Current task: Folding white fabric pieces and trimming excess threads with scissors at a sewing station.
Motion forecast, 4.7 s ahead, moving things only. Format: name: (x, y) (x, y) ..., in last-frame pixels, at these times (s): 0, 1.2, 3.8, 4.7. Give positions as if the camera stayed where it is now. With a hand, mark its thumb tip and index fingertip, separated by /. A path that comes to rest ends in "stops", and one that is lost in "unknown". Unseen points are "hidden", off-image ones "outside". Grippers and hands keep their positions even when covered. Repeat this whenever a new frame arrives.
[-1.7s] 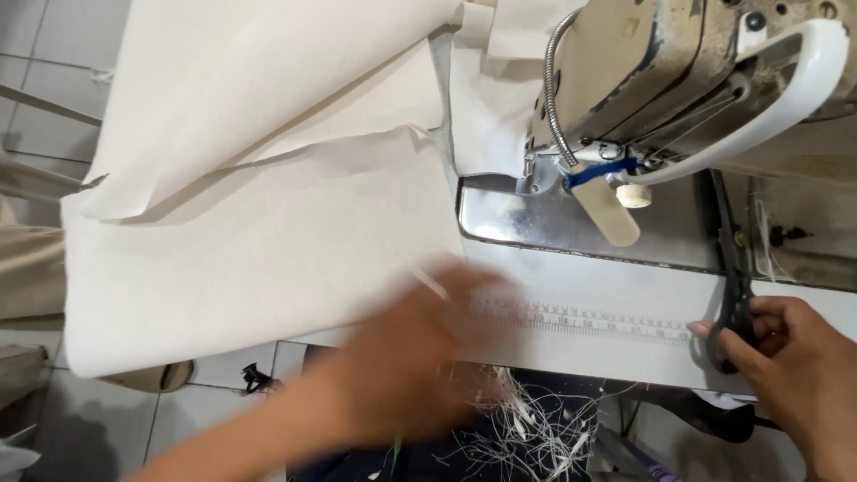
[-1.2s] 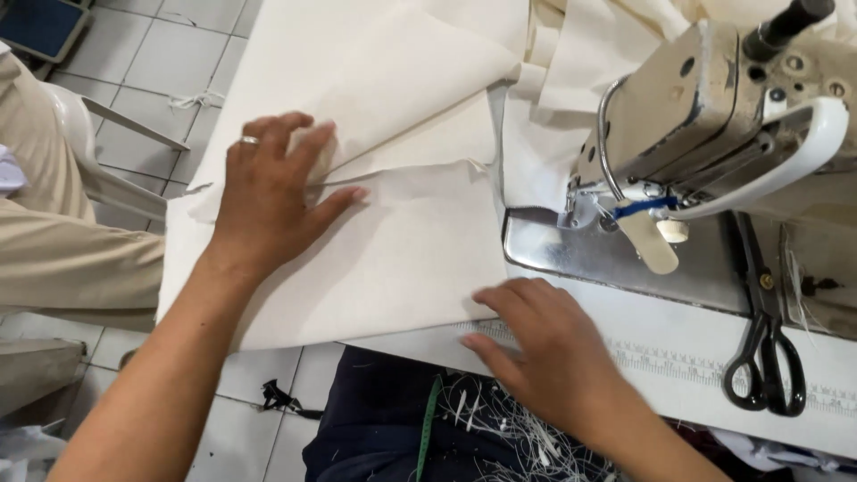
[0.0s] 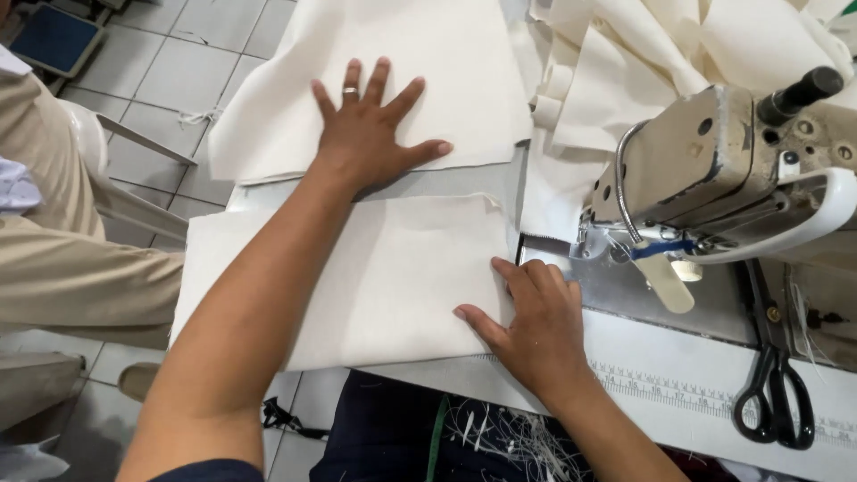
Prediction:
large white fabric panel: (362, 281) (348, 325) (384, 257) (384, 257)
stack of white fabric panels: (375, 87) (434, 94) stops
small white fabric piece: hidden hidden outside (566, 350)
left hand: (449, 152)/(418, 87) (313, 249)/(309, 211) unknown
right hand: (461, 315)/(498, 267) (500, 380)/(499, 391) outside (637, 408)/(631, 399)

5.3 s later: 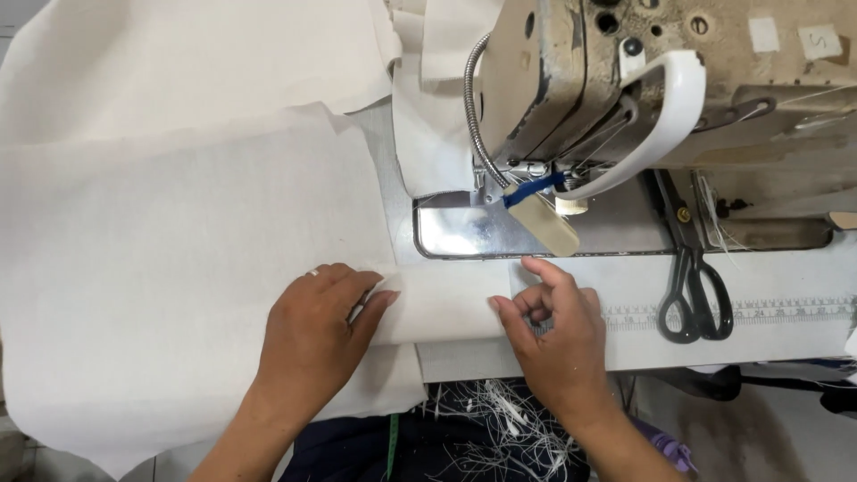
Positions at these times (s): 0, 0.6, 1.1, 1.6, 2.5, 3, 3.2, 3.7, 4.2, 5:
black tailor scissors: (688, 252) (688, 252) (691, 253) (600, 403) (510, 410) (668, 290) (678, 270) stops
small white fabric piece: (442, 303) (439, 305) (442, 289) (439, 280) (432, 284) (438, 310) (439, 312) (315, 319) (309, 312) (310, 308)
left hand: (388, 295)/(377, 289) (401, 291)/(389, 270) (491, 391)/(479, 330) (501, 384)/(483, 314) (489, 381)/(481, 314) (398, 337)/(354, 309) (389, 334)/(376, 333) (243, 309)/(224, 322) (238, 302)/(224, 313) (241, 298)/(252, 269)
right hand: (495, 305)/(522, 267) (494, 297)/(498, 291) (677, 317)/(712, 297) (632, 466)/(616, 470) outside (640, 362)/(671, 352) (629, 346)/(654, 307) (382, 332)/(394, 310) (381, 339)/(385, 324) (387, 343)/(388, 317)

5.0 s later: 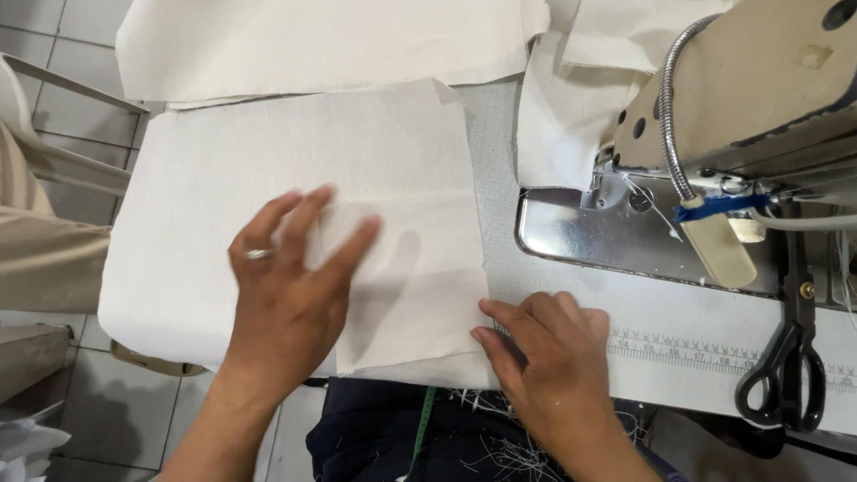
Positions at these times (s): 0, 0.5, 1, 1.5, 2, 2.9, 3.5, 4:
large white fabric panel: (288, 201) (354, 255) (427, 268) (418, 245) (421, 264) (414, 252) (403, 234) (410, 158)
small white fabric piece: (404, 281) (488, 329) (574, 301) (551, 260) (545, 241) (529, 230) (526, 205) (542, 160)
left hand: (344, 258)/(367, 231) (535, 334)/(527, 257) (600, 322)/(583, 230) (580, 278)/(587, 185) (563, 274)/(582, 184) (557, 359)/(580, 318) (542, 364)/(577, 293) (534, 268)/(582, 203)
right hand: (477, 333)/(482, 306) (569, 379)/(563, 351) (609, 298)/(610, 254) (661, 310)/(691, 236) unknown

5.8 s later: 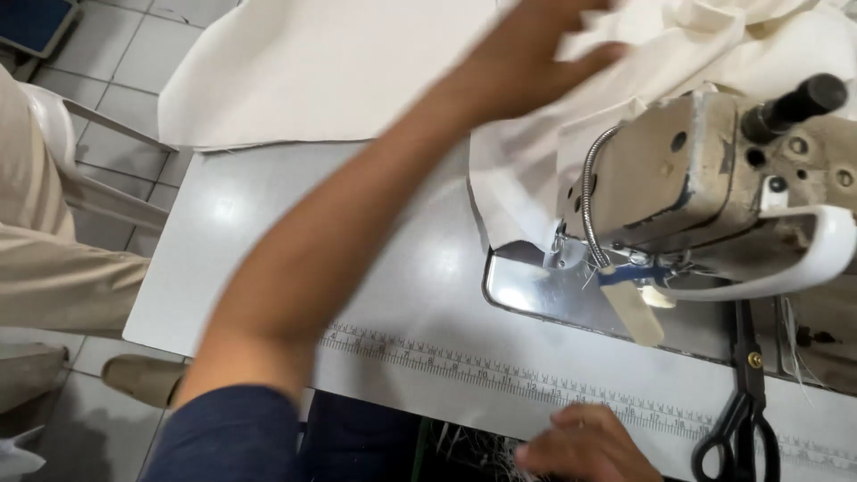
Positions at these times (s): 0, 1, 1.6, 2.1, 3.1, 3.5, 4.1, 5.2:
black tailor scissors: (750, 395) (750, 395) (750, 395) (750, 395) (750, 395) (750, 395) (750, 395) (572, 414)
large white fabric panel: (549, 141) (562, 87) stops
large white fabric panel: hidden (386, 222) (355, 328) (293, 319) (281, 305) (274, 301) (256, 292) (245, 332)
left hand: (622, 52)/(612, 12) (377, 381)/(382, 377) outside/(196, 477) (155, 301)/(156, 310) (154, 275)/(156, 250) (147, 256)/(147, 252) (410, 319)/(397, 269) (431, 363)/(404, 240)
right hand: outside/(515, 454) (486, 379)/(507, 354) outside/(494, 457) (415, 241)/(431, 214) (421, 226)/(432, 215) (411, 234)/(426, 217) (403, 272)/(425, 218) outside

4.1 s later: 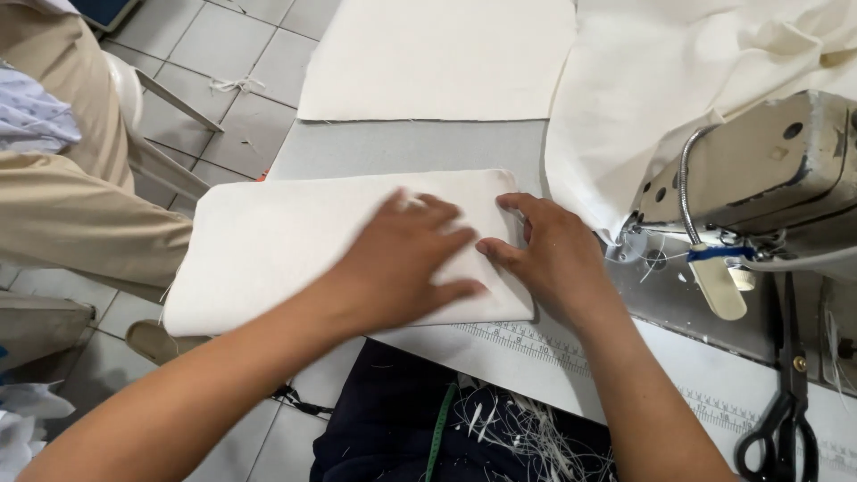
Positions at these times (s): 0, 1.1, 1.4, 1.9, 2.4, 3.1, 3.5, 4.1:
black tailor scissors: (791, 395) (596, 402) (529, 326) (507, 289) (529, 283) (573, 311) (559, 284) (539, 380)
large white fabric panel: (341, 252) (325, 288) (322, 291) (320, 285) (321, 283) (354, 279) (344, 276) (348, 249)
left hand: (481, 292)/(468, 246) (491, 336)/(478, 221) (489, 338)/(475, 221) (487, 336)/(471, 216) (488, 336)/(472, 218) (504, 334)/(495, 217) (496, 331)/(490, 213) (497, 276)/(466, 168)
right hand: (479, 247)/(499, 202) outside (537, 387)/(557, 410) (519, 348)/(543, 375) (533, 334)/(566, 361) (551, 351)/(592, 379) (549, 332)/(581, 364) (548, 464)/(532, 475)

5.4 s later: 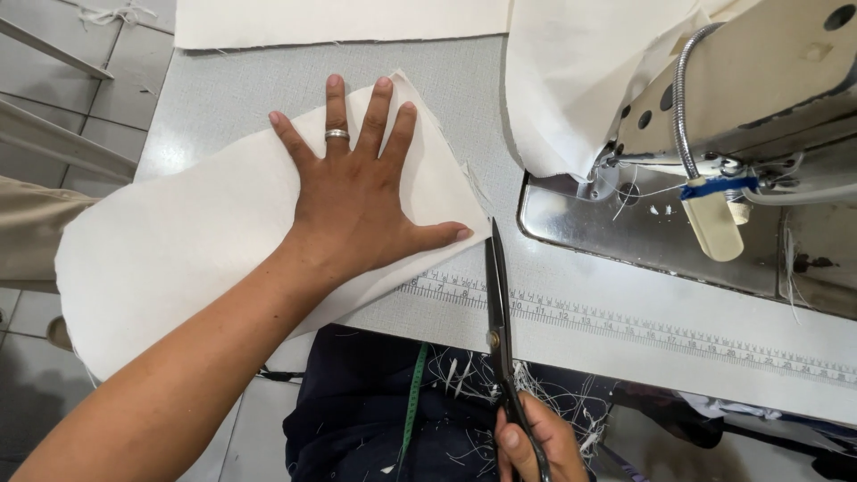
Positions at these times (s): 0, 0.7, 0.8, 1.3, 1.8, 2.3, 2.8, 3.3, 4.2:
black tailor scissors: (501, 351) (729, 305) (742, 286) (755, 274) stops
large white fabric panel: (268, 228) (322, 195) (322, 200) (315, 182) (324, 266) (432, 209) stops
small white fabric piece: hidden hidden hidden hidden hidden outside outside outside (743, 340)
left hand: (468, 238)/(407, 102) (321, 150)/(292, 102) (319, 148)/(292, 101) (253, 49)/(249, 47) (273, 442)/(289, 441) (398, 262)/(414, 184) (575, 440)/(636, 402) unknown
right hand: (501, 427)/(495, 443) (701, 368)/(732, 366) (723, 363)/(749, 340) (483, 252)/(488, 189) (668, 430)/(656, 361) outside outside outside (808, 374)/(787, 353)

